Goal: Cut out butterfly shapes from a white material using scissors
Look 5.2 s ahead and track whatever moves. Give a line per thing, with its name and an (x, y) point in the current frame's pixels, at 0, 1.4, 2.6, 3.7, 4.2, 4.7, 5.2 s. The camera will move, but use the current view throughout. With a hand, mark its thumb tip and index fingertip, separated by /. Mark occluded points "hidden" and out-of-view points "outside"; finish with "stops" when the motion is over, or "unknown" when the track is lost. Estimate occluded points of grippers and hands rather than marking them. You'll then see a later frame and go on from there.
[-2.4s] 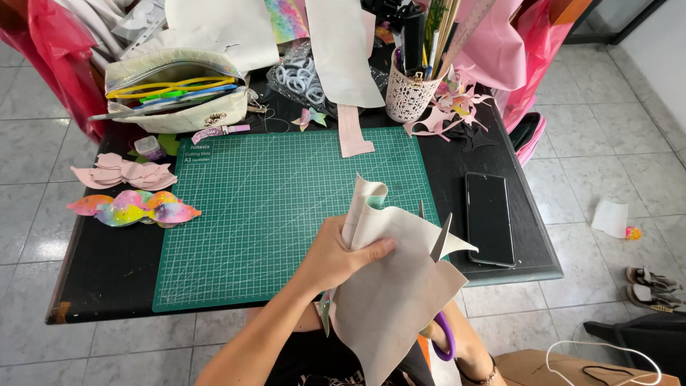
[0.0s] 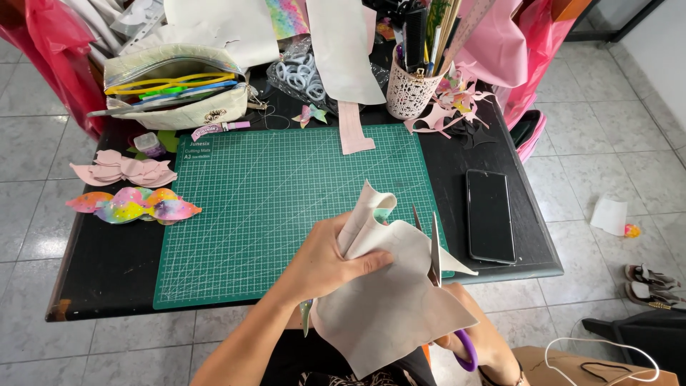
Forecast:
purple-handled scissors: (442, 292) (444, 291) (447, 297) (422, 284) (416, 298) (401, 299) (397, 300)
white sheet with traced outlines: (386, 287) (376, 291) (374, 293) (360, 226) (355, 233) (341, 215) (339, 200)
left hand: (392, 258)/(384, 243) (395, 261)/(392, 219) (396, 266)/(392, 218) (401, 316)/(361, 314) (400, 308)/(387, 302) (385, 260)/(377, 247) (370, 255)/(362, 245)
right hand: (437, 337)/(439, 333) (438, 333)/(453, 319) (434, 325)/(452, 325) (398, 311)/(399, 316) (392, 322)/(401, 334) (377, 326)/(388, 326) (370, 331)/(381, 325)

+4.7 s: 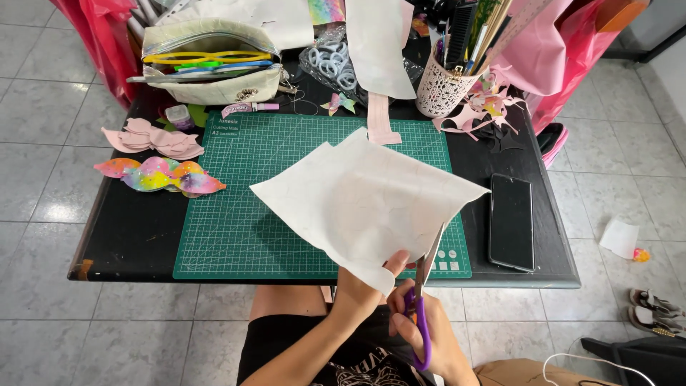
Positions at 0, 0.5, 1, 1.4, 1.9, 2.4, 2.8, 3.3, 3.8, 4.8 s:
purple-handled scissors: (418, 293) (417, 292) (421, 293) (423, 294) (428, 295) (431, 295) (434, 294) (435, 294) (433, 291) (408, 294)
white sheet with traced outlines: (364, 204) (366, 188) (374, 183) (382, 182) (390, 175) (399, 176) (406, 179) (407, 183) (398, 204) (374, 190)
left hand: (406, 252)/(397, 239) (393, 246)/(384, 235) (389, 247)/(378, 238) (385, 250)/(372, 244) (387, 255)/(369, 250) (392, 262)/(366, 258) (396, 265)/(356, 262) (394, 269)/(379, 257) (394, 260)/(372, 263) (398, 274)/(366, 275)
right hand: (393, 316)/(402, 317) (390, 319)/(398, 315) (397, 324)/(411, 321) (406, 329)/(421, 323) (413, 327)/(433, 325) (420, 330)/(436, 323) (435, 334)/(442, 323) (443, 330)/(454, 319) (427, 329)/(440, 320) (391, 331)/(395, 323)

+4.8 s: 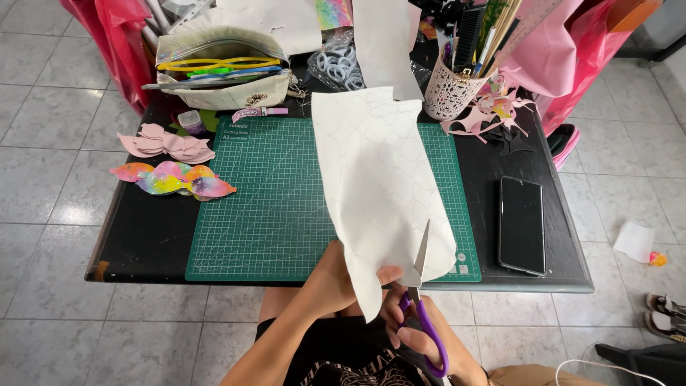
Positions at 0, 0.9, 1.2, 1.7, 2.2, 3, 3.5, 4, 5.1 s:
purple-handled scissors: (415, 295) (427, 304) (429, 304) (429, 299) (429, 296) (425, 296) (428, 298) (433, 299) (414, 313)
white sheet with traced outlines: (381, 191) (405, 189) (408, 189) (411, 190) (414, 181) (421, 201) (424, 199) (423, 199) (416, 232)
left hand: (404, 274)/(373, 276) (391, 284)/(365, 282) (388, 285)/(366, 284) (392, 285)/(371, 284) (389, 276)/(380, 258) (392, 282)/(392, 247) (391, 286)/(380, 258) (390, 287)/(385, 258) (378, 265)/(373, 249)
right hand: (398, 331)/(401, 324) (425, 344)/(440, 336) (432, 342)/(448, 334) (428, 338)/(441, 329) (426, 337)/(443, 331) (423, 337)/(438, 334) (424, 336)/(448, 329) (438, 336)/(457, 324) (410, 344)/(429, 346)

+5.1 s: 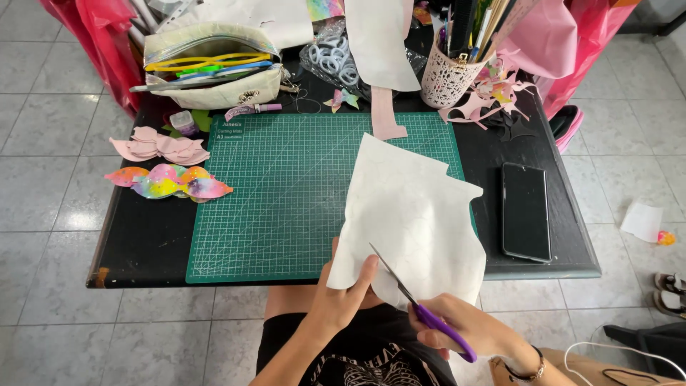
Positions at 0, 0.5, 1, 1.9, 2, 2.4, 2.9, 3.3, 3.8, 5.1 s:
purple-handled scissors: (416, 306) (399, 316) (392, 316) (394, 323) (394, 322) (399, 321) (402, 322) (404, 322) (406, 324) (389, 326)
white sheet with traced outlines: (415, 223) (409, 230) (392, 234) (396, 241) (396, 240) (396, 238) (397, 240) (399, 242) (406, 247) (404, 254)
left hand: (377, 259)/(372, 242) (375, 277)/(376, 271) (379, 291)/(378, 321) (383, 298)/(381, 332) (383, 298)/(382, 328) (388, 305)/(388, 321) (387, 303)/(393, 316) (383, 304)/(389, 305) (379, 304)/(384, 298) (368, 293)/(368, 299)
right hand: (412, 337)/(432, 338) (383, 345)/(387, 347) (375, 347)/(369, 343) (375, 349)/(375, 347) (376, 349)/(375, 347) (381, 349)/(383, 347) (383, 349)/(389, 351) (388, 351)/(397, 352) (393, 355)/(401, 353) (381, 358)/(376, 359)

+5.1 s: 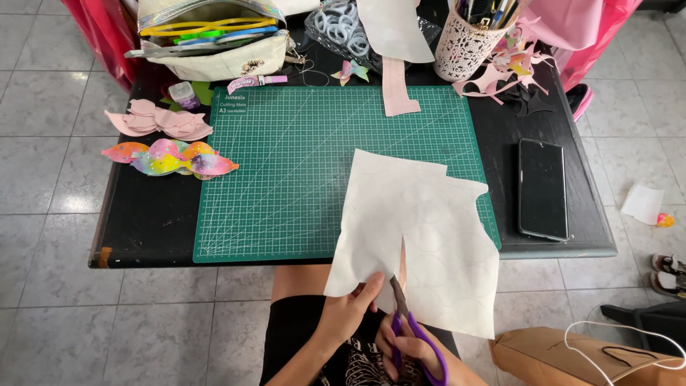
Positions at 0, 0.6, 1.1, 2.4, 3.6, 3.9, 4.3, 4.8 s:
purple-handled scissors: (403, 309) (402, 307) (401, 308) (397, 311) (393, 304) (394, 303) (378, 293) (376, 282)
left hand: (382, 276)/(380, 282) (382, 285)/(381, 273) (385, 284)/(390, 315) (372, 282)/(364, 297) (363, 276)/(368, 267) (362, 275)/(367, 260) (358, 258)/(358, 250) (350, 247)/(357, 244)
right hand: (396, 341)/(390, 342) (388, 337)/(387, 345) (386, 335)/(380, 334) (384, 343)/(397, 347) (386, 341)/(400, 339) (385, 342)/(403, 340) (356, 317)/(373, 317) (356, 316)/(369, 310)

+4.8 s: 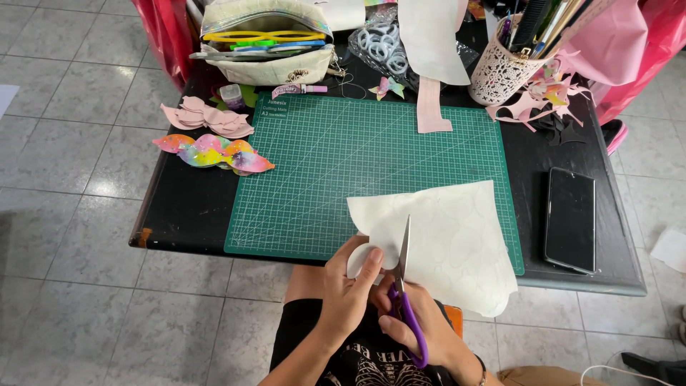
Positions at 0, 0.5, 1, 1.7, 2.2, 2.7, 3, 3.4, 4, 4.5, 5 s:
purple-handled scissors: (400, 289) (407, 291) (410, 292) (418, 280) (424, 280) (429, 283) (429, 282) (430, 277) (437, 273) (437, 267) (440, 264)
white sheet with traced outlines: (442, 244) (439, 245) (450, 246) (443, 237) (443, 233) (443, 232) (442, 232) (442, 233) (435, 231) (432, 230) (427, 229)
left hand: (380, 252)/(384, 251) (379, 250)/(385, 260) (388, 236)/(393, 244) (396, 235)/(405, 235) (398, 235)/(406, 230) (397, 239)/(400, 226) (399, 240)/(402, 245) (405, 242)/(413, 242) (400, 239)/(403, 220) (402, 233)/(412, 226) (397, 231)/(410, 231)
right hand: (378, 319)/(390, 316) (391, 323)/(407, 319) (388, 327)/(393, 323) (398, 315)/(409, 312) (403, 314)/(425, 315) (411, 314)/(439, 315) (413, 315)/(436, 315) (416, 311)/(440, 307) (420, 308)/(447, 305) (422, 303)/(438, 296) (435, 299)/(455, 290)

